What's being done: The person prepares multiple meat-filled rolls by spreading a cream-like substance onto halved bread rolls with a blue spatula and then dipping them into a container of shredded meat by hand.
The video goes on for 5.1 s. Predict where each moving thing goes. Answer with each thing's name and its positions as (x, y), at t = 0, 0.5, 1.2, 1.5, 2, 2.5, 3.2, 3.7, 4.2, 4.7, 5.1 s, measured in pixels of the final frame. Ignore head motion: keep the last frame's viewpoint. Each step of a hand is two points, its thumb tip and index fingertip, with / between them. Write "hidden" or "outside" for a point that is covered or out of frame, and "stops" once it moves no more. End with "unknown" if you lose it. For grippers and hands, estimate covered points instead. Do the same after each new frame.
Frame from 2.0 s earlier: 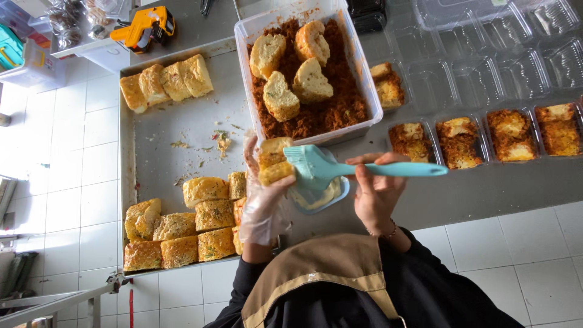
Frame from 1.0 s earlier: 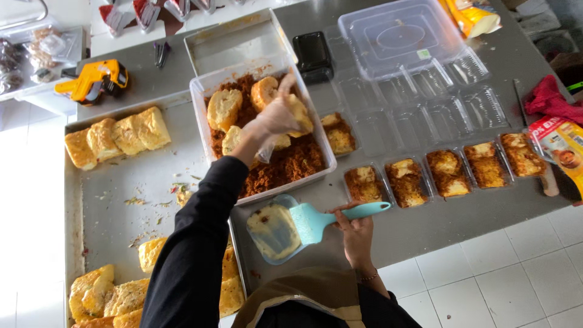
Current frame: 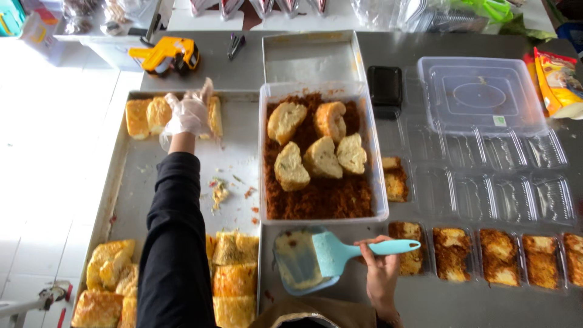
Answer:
light blue silicone brush spatula: (358, 250) (354, 245) (371, 248) (343, 248) (334, 254) (368, 276) (393, 264) (385, 248) (388, 260) (368, 280) (361, 266)
golden sliced bread roll: (212, 117) (236, 133) (211, 134) (211, 209) (261, 243) (296, 263) (301, 255) (289, 246) (289, 254) (296, 247) (293, 247)
left hand: (215, 137)/(205, 78) (238, 153)/(240, 100) (224, 143)/(216, 124) (194, 237)/(208, 185) (276, 260)/(265, 219) (324, 277)/(286, 247) (319, 260)/(279, 250) (307, 250)/(268, 246) (309, 255)/(265, 248) (312, 253)/(286, 239) (317, 260)/(287, 246)
right hand: (364, 247)/(374, 240) (362, 240)/(369, 233) (372, 241)/(381, 239) (339, 240)/(345, 238) (329, 247)/(336, 246) (378, 275)/(396, 267) (404, 261)/(422, 258) (396, 245)/(408, 245) (385, 254)/(396, 253) (366, 273)/(379, 273) (376, 262)/(386, 258)

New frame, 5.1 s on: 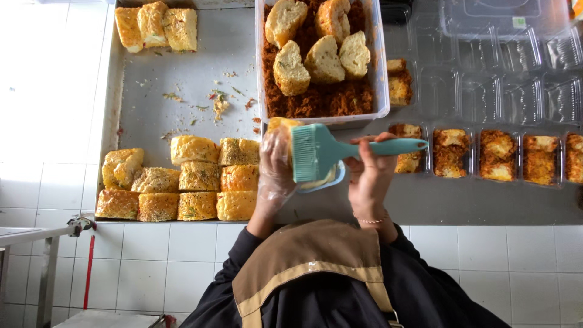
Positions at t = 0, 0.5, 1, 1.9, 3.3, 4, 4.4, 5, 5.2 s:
light blue silicone brush spatula: (351, 150) (377, 144) (365, 138) (355, 158) (387, 147) (359, 145) (367, 147) (315, 163) (313, 155)
golden sliced bread roll: (283, 138) (286, 148) (284, 144) (278, 134) (290, 153) (296, 147) (287, 142) (264, 147) (264, 143)
left hand: (310, 159)/(278, 136) (306, 158)/(264, 147) (300, 156)/(277, 138) (303, 150)/(272, 131) (308, 174)/(269, 151) (319, 175)/(268, 129) (295, 168)/(240, 112) (247, 168)/(241, 121) (249, 163)/(241, 118)
right hand: (365, 144)/(375, 141) (386, 140)/(401, 136) (379, 135)/(392, 130) (366, 153)/(384, 147) (402, 143)/(425, 135) (370, 136)/(384, 132) (379, 138)/(394, 131) (314, 166)/(314, 165) (312, 159)/(312, 156)

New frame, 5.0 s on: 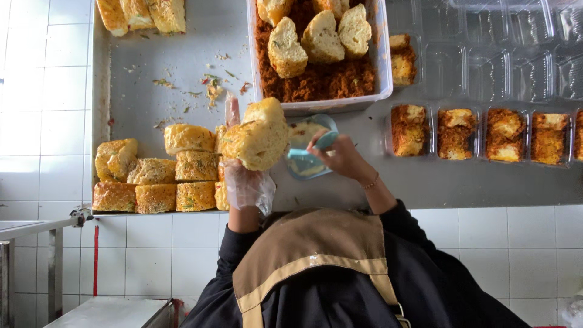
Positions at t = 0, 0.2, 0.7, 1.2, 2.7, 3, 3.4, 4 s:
light blue silicone brush spatula: (314, 149) (312, 140) (346, 129) (369, 102) (357, 128) (371, 121) (357, 137) (366, 134)
golden sliced bread roll: (258, 136) (258, 132) (260, 129) (280, 133) (275, 131) (282, 140) (278, 137) (284, 144)
left hand: (240, 160)/(232, 108) (242, 155)/(232, 106) (245, 155)/(233, 102) (271, 156)/(260, 94) (278, 151)/(253, 102) (283, 165)/(256, 102) (283, 163)/(247, 101) (294, 171)/(262, 98)
right hand: (312, 151)/(313, 150) (310, 144)/(311, 141) (339, 127)/(341, 125) (385, 91)/(396, 85) (367, 120)/(379, 113) (378, 114)/(390, 110) (369, 130)/(381, 122) (378, 129)/(387, 127)

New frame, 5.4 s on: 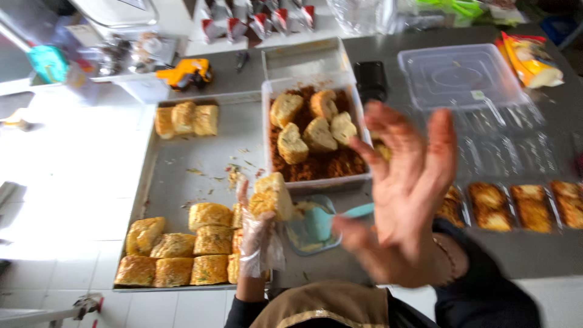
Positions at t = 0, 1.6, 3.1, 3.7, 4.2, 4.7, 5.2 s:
golden sliced bread roll: (271, 198) (271, 215) (320, 161) stops
clump of brown shredded meat: hidden hidden hidden (332, 135) (325, 141) (323, 144) (327, 141)
left hand: (273, 216)/(243, 179) (271, 235)/(268, 219) (296, 159)/(313, 118) (302, 140)/(289, 118) (295, 132)/(278, 116) (297, 132)/(282, 115) (320, 139)/(316, 123)
right hand: (345, 223)/(435, 134) (359, 230)/(356, 232) (344, 175)/(350, 162) (339, 136)/(333, 129) (339, 145)/(323, 134) (338, 140)/(333, 134) (338, 141)/(341, 141)

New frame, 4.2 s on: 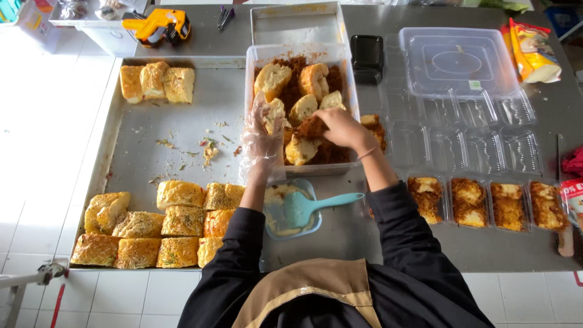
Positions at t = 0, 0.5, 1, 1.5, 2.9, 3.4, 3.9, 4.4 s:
clump of brown shredded meat: (312, 127) (310, 129) (314, 126) (318, 127) (315, 131) (318, 138) (315, 132) (307, 133)
left hand: (279, 116)/(261, 99) (282, 117)/(266, 98) (306, 126)/(302, 108) (314, 145)/(305, 134) (313, 150)/(304, 141) (310, 148)/(305, 133) (301, 132)/(291, 120) (283, 120)/(274, 114)
right hand: (326, 131)/(310, 119) (325, 127)/(321, 120) (326, 128)/(329, 128) (324, 140)/(319, 128) (322, 138)/(325, 128) (315, 151)/(317, 136) (320, 125)/(320, 117) (317, 133)/(317, 126)

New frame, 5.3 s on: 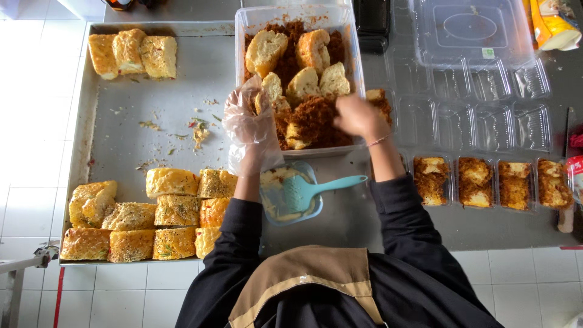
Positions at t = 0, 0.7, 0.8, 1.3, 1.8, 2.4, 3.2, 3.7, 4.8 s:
left hand: (262, 101)/(251, 89) (254, 99)/(248, 90) (251, 98)/(247, 92) (247, 95)/(242, 90) (253, 92)/(256, 98) (265, 95)/(256, 78) (268, 98)/(265, 101) (257, 99)/(249, 99) (252, 97)/(251, 92)
right hand: (338, 121)/(341, 118) (339, 117)/(338, 111) (326, 107)/(327, 94) (263, 92)/(262, 78) (265, 83)/(265, 78) (346, 119)/(350, 121) (312, 102)/(311, 94) (266, 80)/(266, 71) (264, 78)/(261, 72)

